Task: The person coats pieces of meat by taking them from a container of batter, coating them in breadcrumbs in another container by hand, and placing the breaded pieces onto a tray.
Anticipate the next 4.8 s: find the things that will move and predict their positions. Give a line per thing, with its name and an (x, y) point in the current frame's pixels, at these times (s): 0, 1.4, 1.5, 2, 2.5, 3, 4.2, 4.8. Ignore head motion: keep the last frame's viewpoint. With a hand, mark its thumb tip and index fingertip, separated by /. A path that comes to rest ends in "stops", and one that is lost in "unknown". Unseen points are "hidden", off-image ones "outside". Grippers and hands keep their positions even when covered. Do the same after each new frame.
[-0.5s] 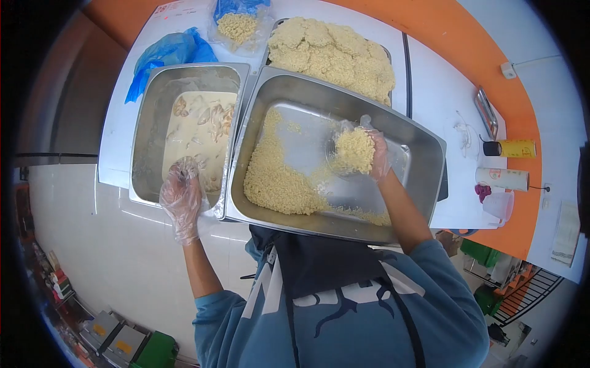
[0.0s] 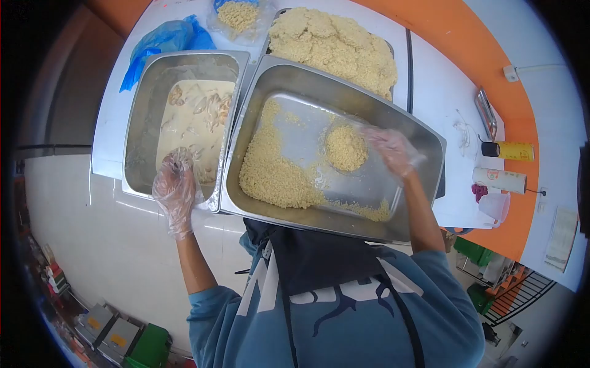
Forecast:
pale yellow breadcrumbs: (275, 175) (259, 179) (260, 181) (280, 167) (354, 143) (269, 171) (256, 185) (342, 154)
right hand: (373, 145)/(365, 139) (263, 157)/(253, 159) (262, 154)/(247, 161) (288, 142)/(264, 145) (372, 116)/(357, 109) (311, 129)/(305, 114) (254, 167)/(242, 175) (347, 130)/(330, 131)

